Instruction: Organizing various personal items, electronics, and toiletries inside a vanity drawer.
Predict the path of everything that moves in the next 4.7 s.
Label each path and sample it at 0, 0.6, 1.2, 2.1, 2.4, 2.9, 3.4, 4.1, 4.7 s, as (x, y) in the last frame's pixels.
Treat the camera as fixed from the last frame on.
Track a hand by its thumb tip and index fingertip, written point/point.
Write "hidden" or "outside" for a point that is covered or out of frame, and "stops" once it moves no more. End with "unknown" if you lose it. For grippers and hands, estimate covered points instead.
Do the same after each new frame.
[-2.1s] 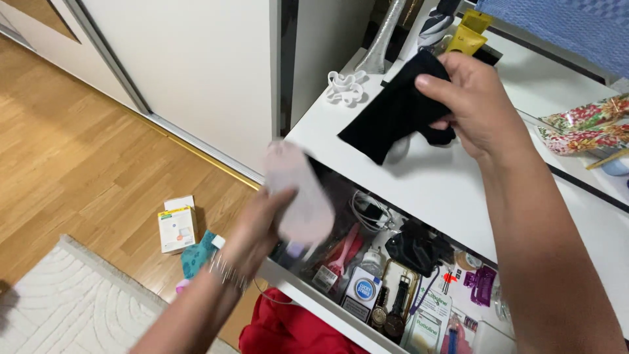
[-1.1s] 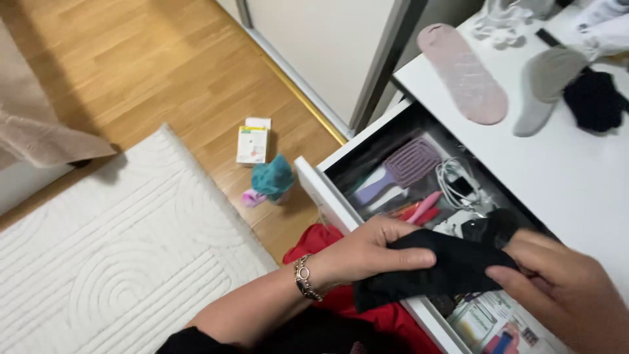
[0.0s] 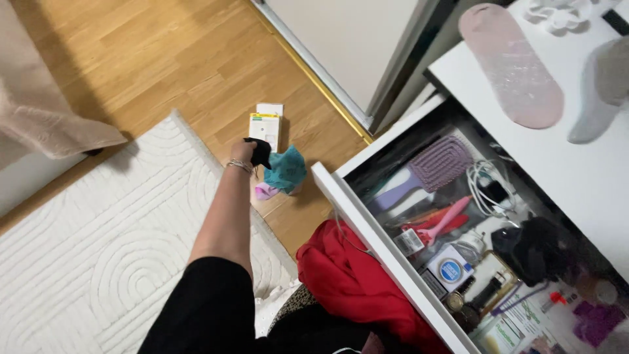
flat black sock: (259, 152) (266, 127) (273, 100) stops
light blue and grey hairbrush: (603, 87) (603, 87) outside outside (616, 331) (460, 253) (439, 188) (424, 176) (398, 166)
left hand: (258, 141)/(251, 140) (374, 27)/(373, 18) (573, 98)/(607, 21) outside/(623, 285) (506, 316)/(494, 314) (452, 231)/(454, 209) (363, 157)/(367, 143) (364, 182)/(369, 183) (355, 181)/(360, 181)

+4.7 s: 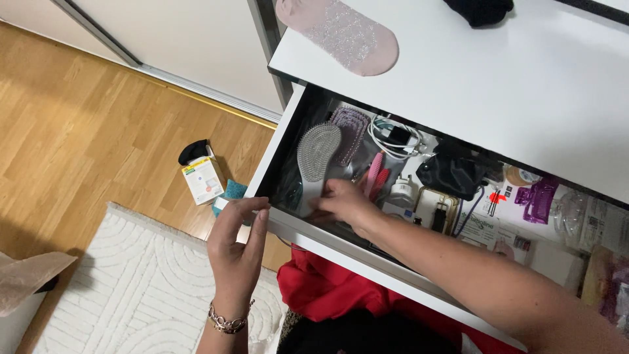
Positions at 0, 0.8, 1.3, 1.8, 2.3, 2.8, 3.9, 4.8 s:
pink no-show sock: (339, 33) (339, 33) (339, 33) (339, 33) (339, 33) (339, 33) (329, 18) (108, 211)
light blue and grey hairbrush: (316, 163) (298, 178) (316, 148) (286, 183) (333, 178) (316, 185) (329, 182) (329, 182)
left hand: (261, 210)/(267, 206) (257, 194)/(273, 175) (271, 196)/(290, 175) (264, 186)/(280, 162) (238, 195)/(202, 169) (242, 205)/(234, 189) (245, 211)/(244, 201) (144, 220)/(132, 218)
right hand: (310, 203)/(309, 194) (332, 216)/(312, 211) (353, 192)/(329, 192) (321, 235)/(321, 217) (363, 187)/(355, 156) (353, 156)/(320, 158) (341, 63)/(367, 14) (382, 200)/(369, 198)

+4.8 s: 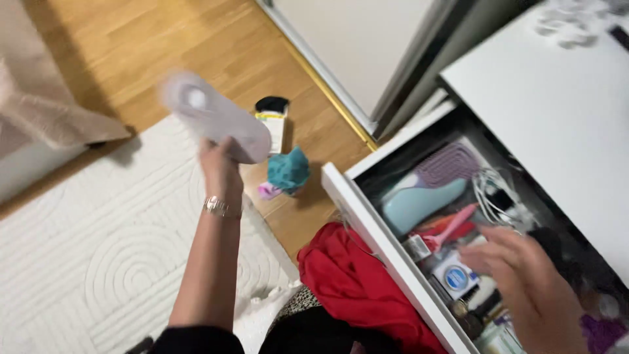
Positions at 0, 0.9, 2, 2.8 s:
pink no-show sock: (216, 116) (332, 168) (336, 144) (336, 144)
rolled black socks: hidden hidden outside (403, 206)
bundled white socks: hidden hidden outside (412, 149)
left hand: (234, 140)/(225, 133) (321, 177)/(323, 175) (281, 164)/(275, 151) (413, 238)/(387, 127)
right hand: (492, 255)/(470, 244) outside/(544, 337) outside (449, 220)/(421, 167)

